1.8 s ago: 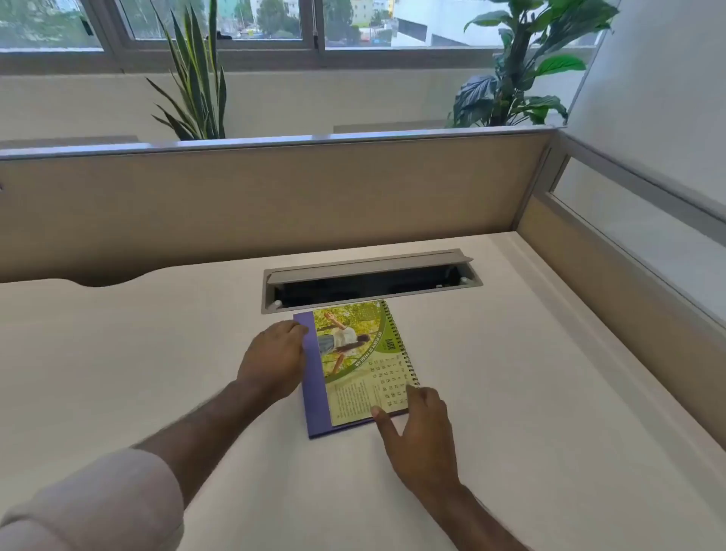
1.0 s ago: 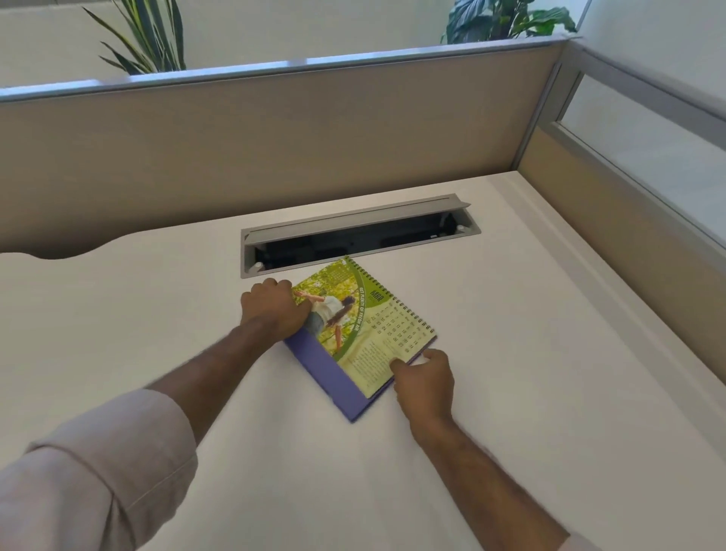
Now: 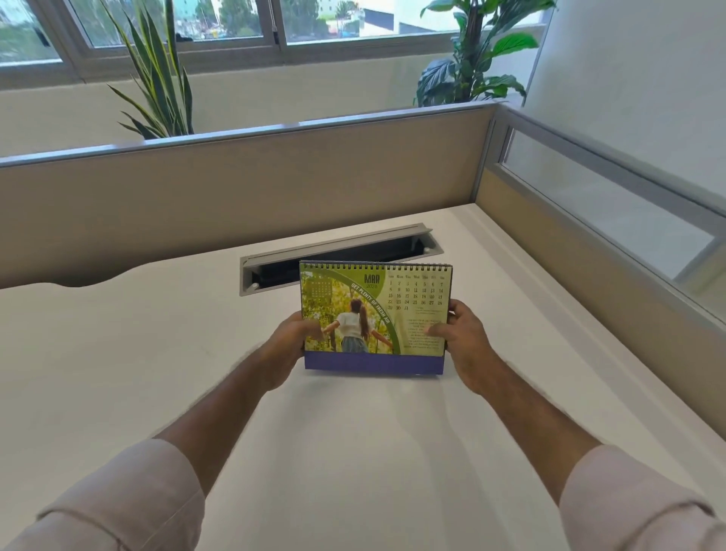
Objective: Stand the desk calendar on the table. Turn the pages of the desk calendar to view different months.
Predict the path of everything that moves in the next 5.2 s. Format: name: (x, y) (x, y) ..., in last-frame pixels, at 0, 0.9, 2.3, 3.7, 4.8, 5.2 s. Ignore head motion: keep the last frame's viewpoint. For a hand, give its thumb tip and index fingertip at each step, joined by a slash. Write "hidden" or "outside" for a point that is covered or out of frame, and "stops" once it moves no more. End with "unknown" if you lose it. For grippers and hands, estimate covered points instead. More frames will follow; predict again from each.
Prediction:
spiral-bound desk calendar: (374, 318) (374, 341) (373, 352) (375, 353) (374, 344) (374, 342)
left hand: (321, 340)/(331, 322) (321, 379)/(313, 350) (305, 383)/(304, 399) (283, 274)/(287, 282) (284, 305)/(283, 307) (309, 359)/(302, 347)
right hand: (427, 333)/(431, 308) (441, 368)/(438, 351) (438, 382)/(447, 394) (466, 261)/(464, 271) (471, 303)/(463, 321) (445, 367)/(445, 370)

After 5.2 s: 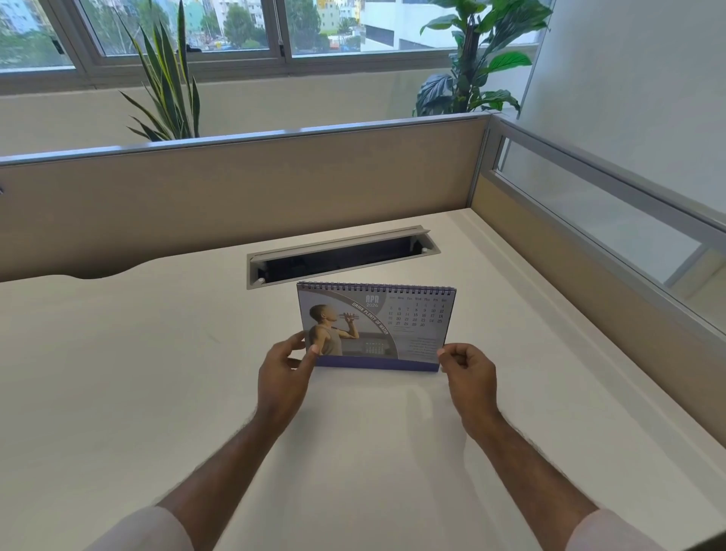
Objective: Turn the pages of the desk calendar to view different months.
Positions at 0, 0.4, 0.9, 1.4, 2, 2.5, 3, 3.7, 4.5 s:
spiral-bound desk calendar: (375, 327) (375, 329) (375, 335) (374, 342) (374, 342) (378, 341) (374, 329) stops
left hand: (314, 343)/(307, 333) (317, 354)/(304, 352) (301, 357)/(300, 362) (291, 355)/(293, 363) (284, 345)/(304, 360) (252, 275)/(294, 278) (294, 272)/(307, 264) (293, 293)/(294, 292) (306, 340)/(305, 350)
right hand: (441, 352)/(441, 354) (431, 362)/(442, 365) (440, 365)/(437, 363) (440, 369)/(455, 342) (446, 360)/(450, 353) (499, 297)/(469, 296) (453, 273)/(459, 254) (452, 304)/(454, 291) (436, 350)/(438, 361)

